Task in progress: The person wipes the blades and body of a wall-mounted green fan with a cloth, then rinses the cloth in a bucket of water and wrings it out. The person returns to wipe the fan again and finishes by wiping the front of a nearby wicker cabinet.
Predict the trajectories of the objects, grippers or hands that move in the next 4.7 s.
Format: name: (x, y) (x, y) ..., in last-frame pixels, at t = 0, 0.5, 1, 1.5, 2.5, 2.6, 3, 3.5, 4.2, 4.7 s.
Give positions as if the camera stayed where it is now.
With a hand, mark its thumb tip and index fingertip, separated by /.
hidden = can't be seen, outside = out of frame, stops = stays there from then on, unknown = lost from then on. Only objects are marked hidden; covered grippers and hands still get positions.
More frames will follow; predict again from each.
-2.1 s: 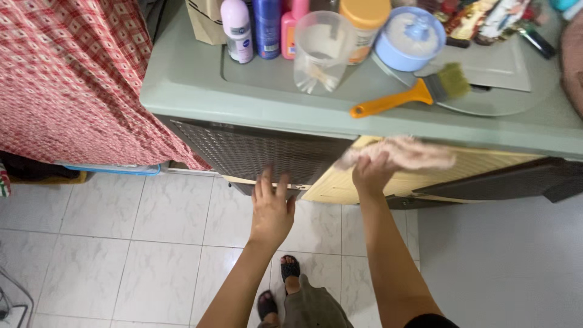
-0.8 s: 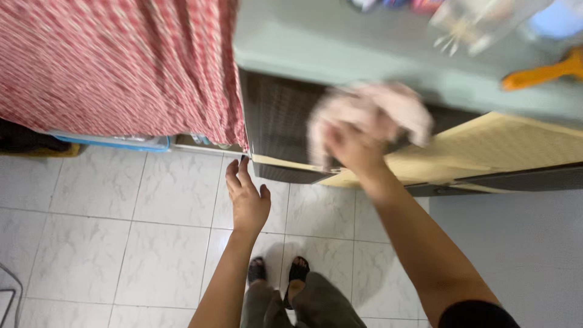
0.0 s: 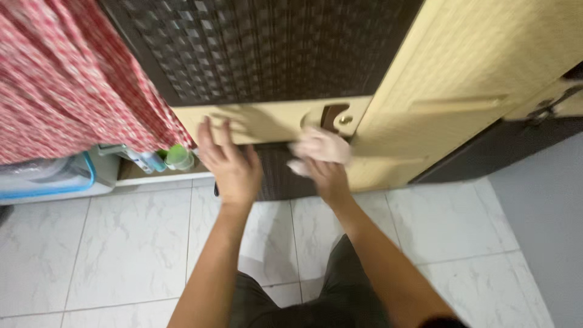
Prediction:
pale pink cloth: (320, 149) (325, 122) (465, 122) outside outside outside outside (445, 107) (457, 119) (488, 119)
left hand: (248, 145)/(226, 118) (248, 123)/(263, 85) (331, 120)/(329, 79) (370, 92)/(379, 28) (380, 93)/(398, 25) (376, 94)/(392, 28) (389, 92)/(395, 28) (375, 115)/(402, 74) (348, 128)/(375, 95) (324, 138)/(340, 106)
right hand: (312, 166)/(307, 152) (313, 138)/(315, 119) (435, 131)/(458, 113) (454, 8)/outside unknown

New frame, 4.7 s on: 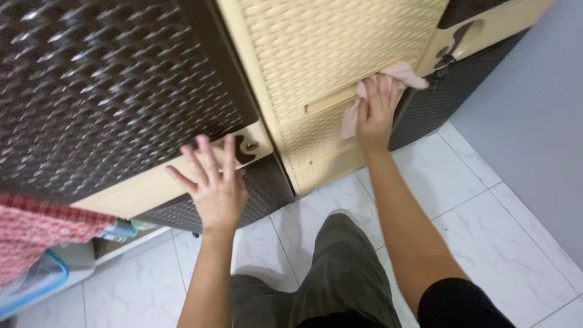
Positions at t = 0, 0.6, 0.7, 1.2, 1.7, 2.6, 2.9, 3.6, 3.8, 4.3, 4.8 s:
pale pink cloth: (383, 89) (285, 136) (298, 69) (267, 201) (173, 201) (188, 197) (292, 149) (365, 146) (347, 156) (380, 140) (433, 177)
left hand: (236, 164)/(228, 134) (213, 193)/(175, 165) (199, 202)/(155, 175) (192, 255)/(133, 241) (188, 254)/(140, 242) (200, 252)/(163, 241) (255, 211)/(242, 193) (315, 200)/(312, 176) (312, 196)/(309, 173) (333, 175)/(340, 152) (382, 181)/(378, 171)
right hand: (366, 98)/(368, 75) (288, 155)/(283, 134) (273, 130)/(271, 107) (283, 199)/(273, 186) (167, 214)/(159, 206) (191, 209)/(171, 211) (322, 135)/(299, 152) (343, 160)/(346, 149) (326, 168)/(324, 160) (368, 155)/(361, 144) (443, 163)/(439, 157)

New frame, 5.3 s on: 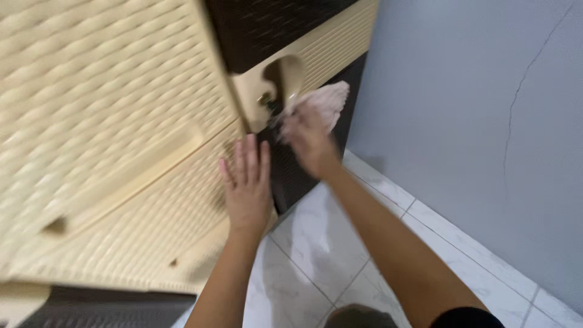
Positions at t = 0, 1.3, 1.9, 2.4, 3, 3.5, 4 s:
pale pink cloth: (319, 107) (332, 164) outside outside (366, 94) (378, 165) (362, 227)
left hand: (261, 176)/(260, 145) (273, 161)/(263, 134) (253, 141)/(244, 108) (251, 149)/(244, 115) (307, 238)/(299, 209) (322, 272)/(313, 239) outside/(324, 301)
right hand: (294, 128)/(291, 118) (331, 143)/(328, 135) outside outside (362, 79)/(359, 87) (379, 157)/(386, 157) (368, 206)/(358, 215)

